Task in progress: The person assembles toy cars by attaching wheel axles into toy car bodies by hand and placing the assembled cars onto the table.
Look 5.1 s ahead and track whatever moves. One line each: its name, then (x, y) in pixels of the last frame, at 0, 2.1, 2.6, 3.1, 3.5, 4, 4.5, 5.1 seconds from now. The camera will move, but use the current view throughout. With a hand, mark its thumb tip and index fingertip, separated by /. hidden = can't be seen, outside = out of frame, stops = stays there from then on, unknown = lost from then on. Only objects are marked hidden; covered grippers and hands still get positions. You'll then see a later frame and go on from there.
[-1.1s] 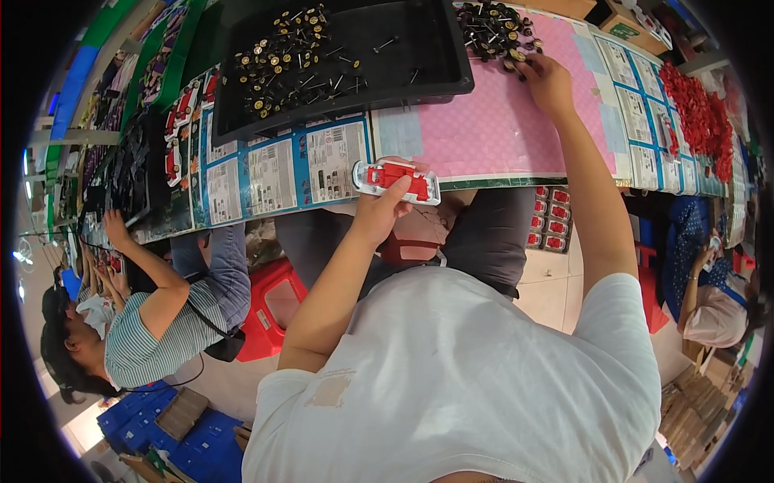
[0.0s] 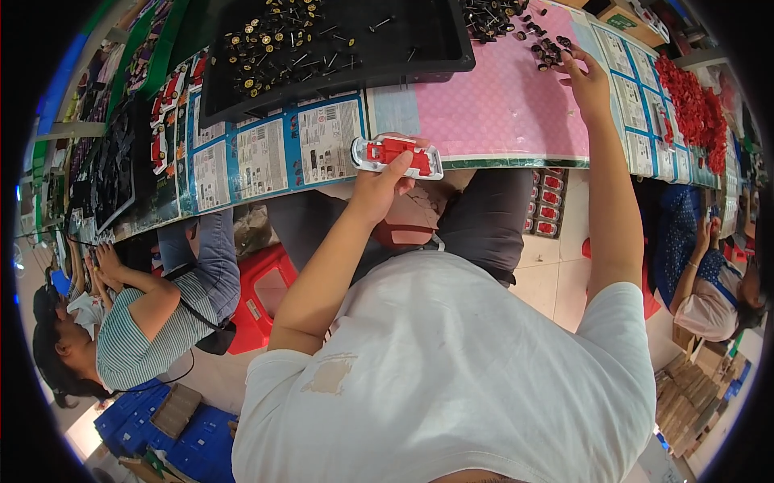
red and white toy car body: (397, 157) (389, 185) (396, 197) (413, 192) (377, 193) (374, 218) (375, 237) (362, 253)
axle with two black wheels: hidden (432, 175) (440, 199) (443, 188) (454, 152) (441, 167) (444, 212) (394, 251)
left hand: (407, 151)/(419, 146) (430, 208)/(408, 159) (435, 233)/(422, 174) (448, 234)/(438, 187) (416, 221)/(408, 186) (409, 240)/(397, 208) (408, 256)/(398, 230) (395, 279)/(377, 230)
right hand: (565, 54)/(564, 57) (426, 169)/(426, 158) (443, 198)/(434, 167) (448, 200)/(443, 179) (481, 174)/(474, 147) (461, 172)/(457, 167) (463, 222)/(456, 206) (402, 274)/(392, 228)

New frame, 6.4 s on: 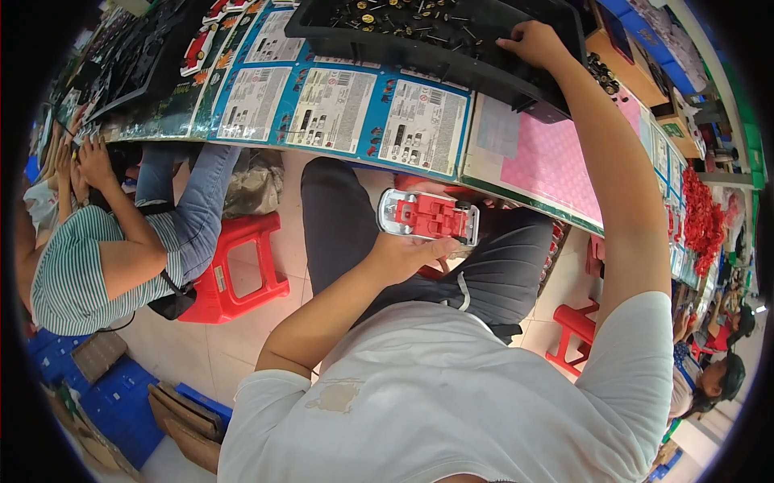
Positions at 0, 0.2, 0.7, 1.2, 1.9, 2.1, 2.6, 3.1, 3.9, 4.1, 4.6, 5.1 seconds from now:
red and white toy car body: (428, 216) (422, 208) (444, 224) (395, 218) (233, 62) (215, 53) (215, 46) stops
red and white toy car body: hidden hidden hidden hidden hidden hidden hidden (682, 224) (658, 222) (628, 218) (571, 169) (560, 180)
axle with two black wheels: (462, 222) (458, 215) (443, 219) (426, 223) hidden hidden hidden hidden hidden hidden hidden hidden
axle with two black wheels: hidden (540, 37) (432, 220) (372, 188) hidden hidden hidden hidden hidden hidden hidden hidden
axle with two black wheels: hidden hidden hidden hidden hidden hidden hidden hidden hidden hidden (610, 139) (562, 189)
left hand: (453, 245)/(445, 197) (448, 232)/(434, 188) (466, 262)/(464, 222) (407, 220)/(406, 186) (227, 58)/(228, 61) (224, 63)/(202, 76) (232, 57)/(197, 67) (238, 85)/(209, 86) (421, 149)/(420, 143) (557, 232)/(556, 216) (484, 142)/(492, 141) (499, 164)/(505, 148)
right hand: (501, 46)/(515, 38) (529, 38)/(544, 29) (435, 244)/(447, 194) (564, 162)/(568, 161) (569, 167)/(574, 170) (568, 166)/(573, 166) (571, 169)/(576, 171) (577, 179)/(582, 176) (645, 227)/(653, 237) (594, 228)/(611, 226) (612, 146)/(616, 141) (553, 208)/(573, 189)

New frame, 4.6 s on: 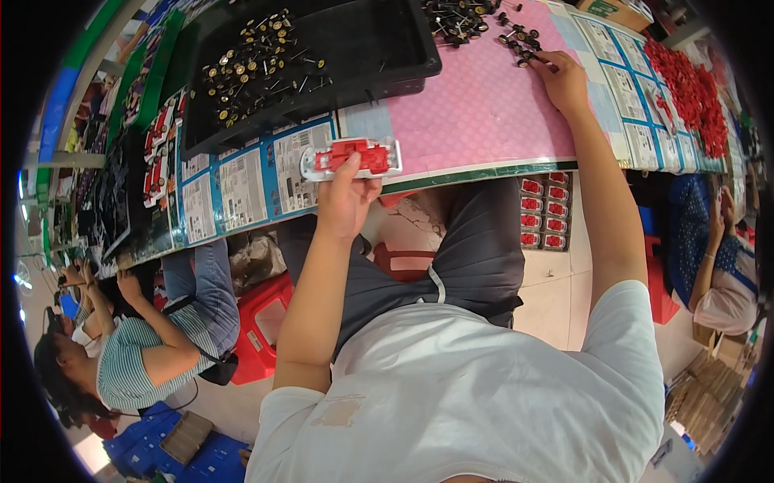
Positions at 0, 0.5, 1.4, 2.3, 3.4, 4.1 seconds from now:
red and white toy car body: (351, 159) (345, 176) (303, 180) (333, 193) (180, 197) (177, 169)
axle with two black wheels: (527, 59) (446, 154) (369, 166) hidden (195, 193) hidden
axle with two black wheels: hidden hidden (393, 45) (326, 192) (164, 190) hidden
left hand: (350, 156)/(366, 146) (370, 168)/(378, 147) (346, 168)/(353, 157) (385, 207)/(384, 185) (174, 191)/(180, 197) (195, 168)/(180, 180)
right hand: (533, 65)/(535, 57) (448, 178)/(458, 147) (399, 51)/(389, 35) (336, 214)/(319, 168) (419, 120)/(419, 115) (422, 121)/(420, 116)

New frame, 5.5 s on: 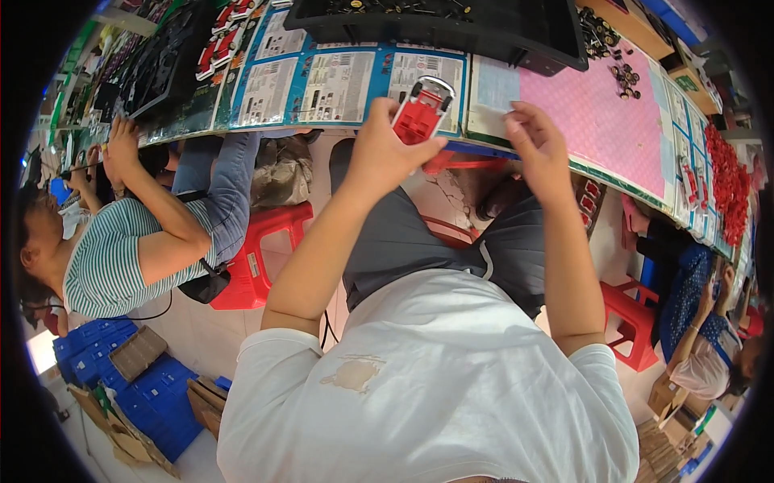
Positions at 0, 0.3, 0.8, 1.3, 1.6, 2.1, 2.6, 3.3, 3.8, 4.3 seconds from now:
red and white toy car body: (421, 114) (471, 154) (471, 121) (472, 111) (475, 114) (486, 125) (483, 146) (484, 157) (490, 166) (496, 175)
axle with two black wheels: (431, 95) (478, 122) (467, 87) (463, 81) (466, 85) (472, 96) (466, 117) (468, 129) (478, 138) (491, 156)
axle with two black wheels: hidden hidden hidden (630, 101) (629, 99) (535, 170) (502, 169) (507, 180) (531, 184) hidden
left hand: (443, 145)/(397, 111) (478, 154)/(481, 134) (477, 115)/(473, 100) (472, 97)/(471, 91) (474, 102)/(476, 94) (484, 120)/(481, 102) (487, 147)/(473, 123) (492, 163)/(476, 130) (501, 185)/(487, 137) (506, 203)/(495, 150)
right hand: (509, 125)/(511, 108) (493, 152)/(488, 137) (627, 99)/(642, 99) (621, 94)/(626, 92) (624, 100)/(635, 113) (520, 189)/(540, 189) (484, 193)/(515, 167) (490, 197)/(528, 158) (489, 175)/(519, 133) (474, 173)/(510, 130)

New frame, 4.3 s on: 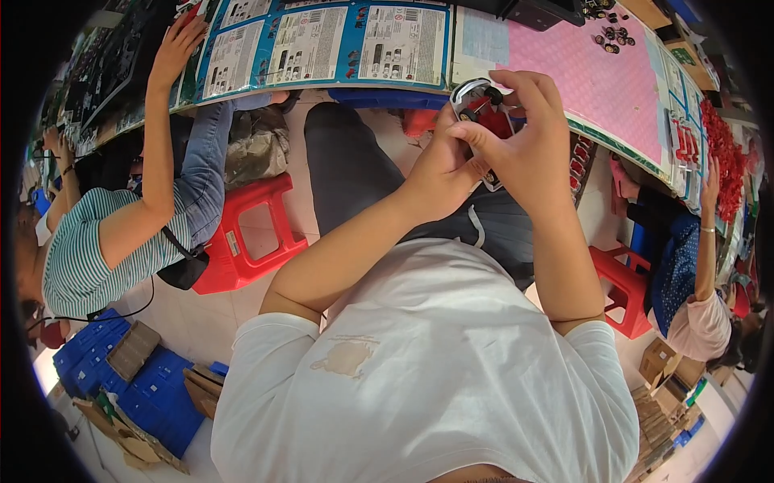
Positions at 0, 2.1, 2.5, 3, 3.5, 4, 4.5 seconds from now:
red and white toy car body: (486, 127) (474, 89) (449, 46) (450, 50) (450, 50) (442, 50) (483, 117)
axle with two black wheels: (480, 105) (523, 112) (532, 113) (492, 134) (492, 134) (489, 127) (486, 96)
axle with two black wheels: hidden (532, 126) (541, 122) (506, 142) (506, 144) (500, 135) (505, 106)
left hand: (497, 158)/(483, 102) (476, 97)/(468, 75) (445, 48)/(420, 18) (485, 162)/(497, 151) (483, 140)/(496, 141) (457, 53)/(413, 34) (484, 141)/(461, 115)
right hand: (461, 125)/(500, 78) (498, 132)/(537, 94) (509, 136)/(542, 89) (476, 172)/(509, 113) (473, 162)/(503, 115) (480, 146)/(499, 110) (469, 114)/(508, 90)

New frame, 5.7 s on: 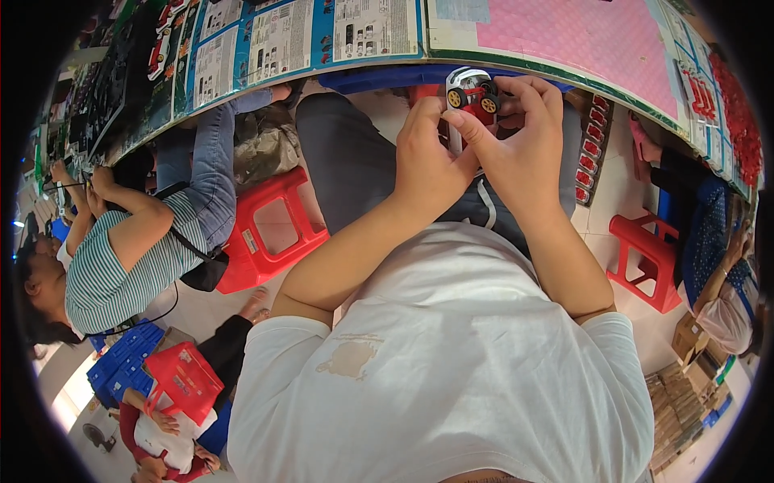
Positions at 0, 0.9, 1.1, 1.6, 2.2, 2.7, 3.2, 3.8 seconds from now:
red and white toy car body: (469, 115) (459, 140) (435, 127) (419, 112) (428, 116) (439, 118) (422, 118) (196, 65)
axle with two black wheels: (467, 95) (500, 116) (485, 145) (456, 142) (459, 137) (454, 141) (449, 144) hidden
axle with two black wheels: (489, 105) (513, 132) (498, 157) (492, 146) (485, 132) (437, 98) (412, 88) (185, 52)
left hand: (482, 138)/(457, 119) (469, 135)/(456, 108) (452, 121)/(434, 100) (443, 113)/(420, 97) (451, 115)/(426, 95) (465, 139)/(438, 118) (440, 121)/(420, 92) (193, 59)/(195, 59)
right hand: (452, 119)/(500, 88) (486, 138)/(515, 108) (474, 169)/(505, 130) (445, 162)/(475, 121) (476, 138)/(487, 106) (424, 115)/(451, 72) (546, 29)/(551, 26) (585, 28)/(588, 30)

